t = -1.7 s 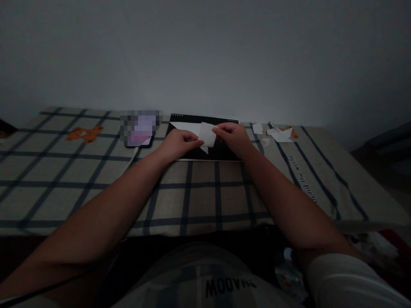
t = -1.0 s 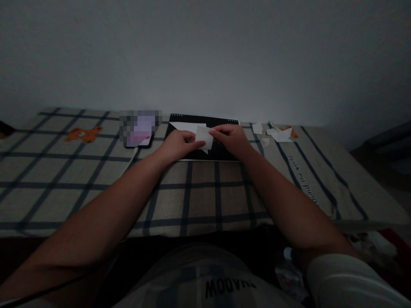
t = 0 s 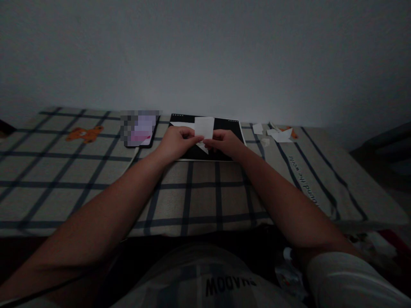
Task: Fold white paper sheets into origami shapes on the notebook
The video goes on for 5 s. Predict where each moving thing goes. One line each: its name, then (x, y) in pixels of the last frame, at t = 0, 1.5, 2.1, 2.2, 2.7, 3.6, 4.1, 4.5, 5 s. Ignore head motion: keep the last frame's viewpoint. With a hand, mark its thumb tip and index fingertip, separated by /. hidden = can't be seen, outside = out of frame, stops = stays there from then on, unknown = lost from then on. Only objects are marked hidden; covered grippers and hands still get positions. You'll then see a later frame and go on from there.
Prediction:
small white paper square: (204, 128) (205, 129) (205, 134) (205, 138) (206, 140) (203, 135) (204, 138) stops
left hand: (202, 138)/(195, 143) (205, 141)/(195, 149) (203, 135)/(198, 137) (203, 136)/(199, 136) (208, 140)/(205, 141) (208, 142)/(204, 137) (207, 134)/(199, 138) (204, 135)/(199, 139) (206, 133)/(200, 135)
right hand: (201, 143)/(204, 144) (210, 131)/(212, 135) (209, 135)/(210, 132) (209, 135)/(209, 132) (211, 135)/(206, 134) (206, 133)/(208, 138) stops

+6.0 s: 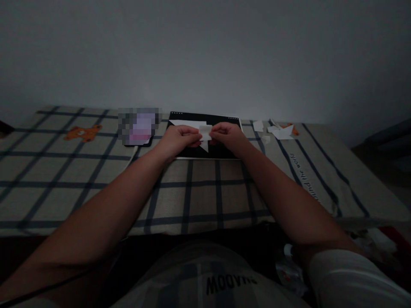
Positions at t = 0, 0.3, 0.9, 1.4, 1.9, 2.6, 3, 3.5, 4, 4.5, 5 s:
small white paper square: (205, 133) (206, 133) (206, 132) (205, 135) (205, 136) (204, 134) (205, 134) (204, 134) (205, 134) (205, 138) (204, 142)

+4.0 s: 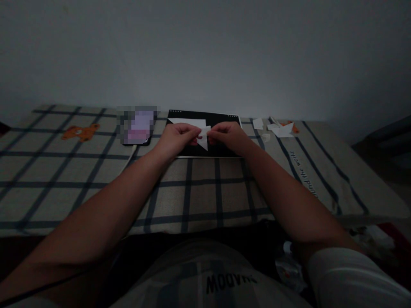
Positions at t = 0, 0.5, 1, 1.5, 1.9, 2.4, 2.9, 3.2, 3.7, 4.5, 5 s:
small white paper square: (204, 133) (205, 137) (203, 141) (206, 136) (206, 131) (231, 126) (257, 123) (254, 121) (250, 121) stops
left hand: (202, 130)/(200, 134) (202, 134)/(199, 139) (203, 136)/(198, 142) (203, 134)/(199, 139) (203, 132)/(200, 135) (224, 131)/(224, 137) (247, 120)/(245, 126) (246, 122)/(240, 126) (241, 122)/(235, 123) (226, 128)/(225, 126) (196, 139)/(199, 139)
right hand: (203, 134)/(209, 138) (201, 135)/(206, 137) (201, 136)/(205, 139) (206, 132)/(209, 136) (206, 132)/(208, 130) (228, 122)/(224, 118) (261, 122)/(257, 117) (258, 122)/(252, 118) (254, 122)/(248, 119) (238, 124)/(233, 124) (203, 150)/(200, 145)

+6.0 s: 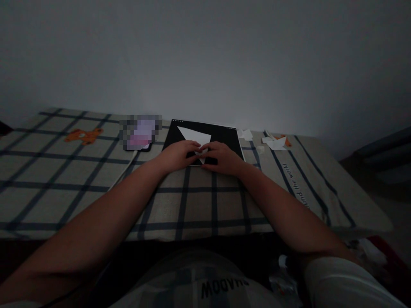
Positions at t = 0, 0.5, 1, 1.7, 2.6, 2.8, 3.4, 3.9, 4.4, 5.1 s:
left hand: (199, 156)/(203, 153) (201, 158)/(203, 157) (202, 155)/(204, 157) (203, 154)/(204, 156) (202, 153)/(203, 155) (201, 153)/(203, 155) (200, 153)/(202, 155) (202, 151)/(201, 152) (194, 143)/(195, 144) (188, 140)/(192, 141)
right hand: (202, 166)/(196, 159) (205, 153)/(204, 156) (204, 154)/(205, 156) (204, 154)/(204, 156) (206, 152)/(205, 156) (205, 152)/(206, 154) (204, 153)/(203, 149) (207, 151)/(205, 153) (211, 148)/(209, 151) (214, 147)/(212, 149)

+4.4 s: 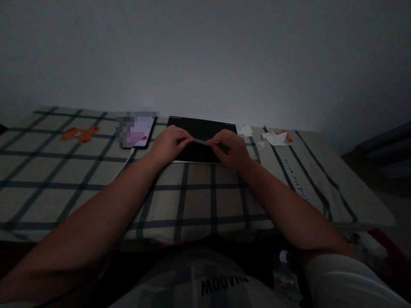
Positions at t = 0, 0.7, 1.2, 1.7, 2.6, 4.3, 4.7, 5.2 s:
large white paper sheet: (200, 141) (201, 141) (203, 142) (202, 143) (198, 126) (195, 131) (194, 136) (194, 142)
left hand: (192, 140)/(193, 141) (186, 137)/(190, 138) (192, 142)/(195, 142) (196, 144)/(200, 145) (188, 128)/(186, 120) unknown
right hand: (209, 144)/(207, 147) (212, 143)/(210, 145) (213, 142)/(209, 143) (210, 146)/(205, 145) (214, 131)/(213, 138) (214, 140)/(218, 135) (207, 154)/(206, 150) (209, 155)/(207, 158)

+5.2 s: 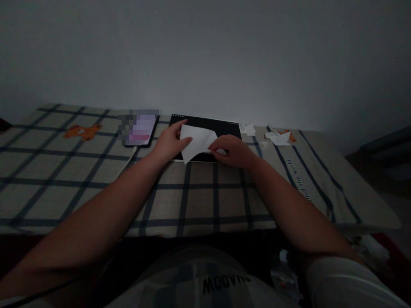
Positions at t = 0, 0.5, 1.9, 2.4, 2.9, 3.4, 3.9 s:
large white paper sheet: (196, 141) (203, 137) (201, 145) (203, 142) (205, 147) (207, 150) (206, 151)
left hand: (191, 139)/(189, 123) (203, 162)/(208, 152) (190, 137)/(191, 122) (195, 133)/(190, 114) (202, 150)/(201, 136) (201, 153)/(204, 141) (204, 154)/(207, 142)
right hand: (211, 154)/(210, 157) (210, 150)/(214, 154) (209, 150)/(210, 153) (214, 143)/(214, 148) (207, 149)/(213, 156) (215, 149)/(210, 146) (214, 151)/(209, 147)

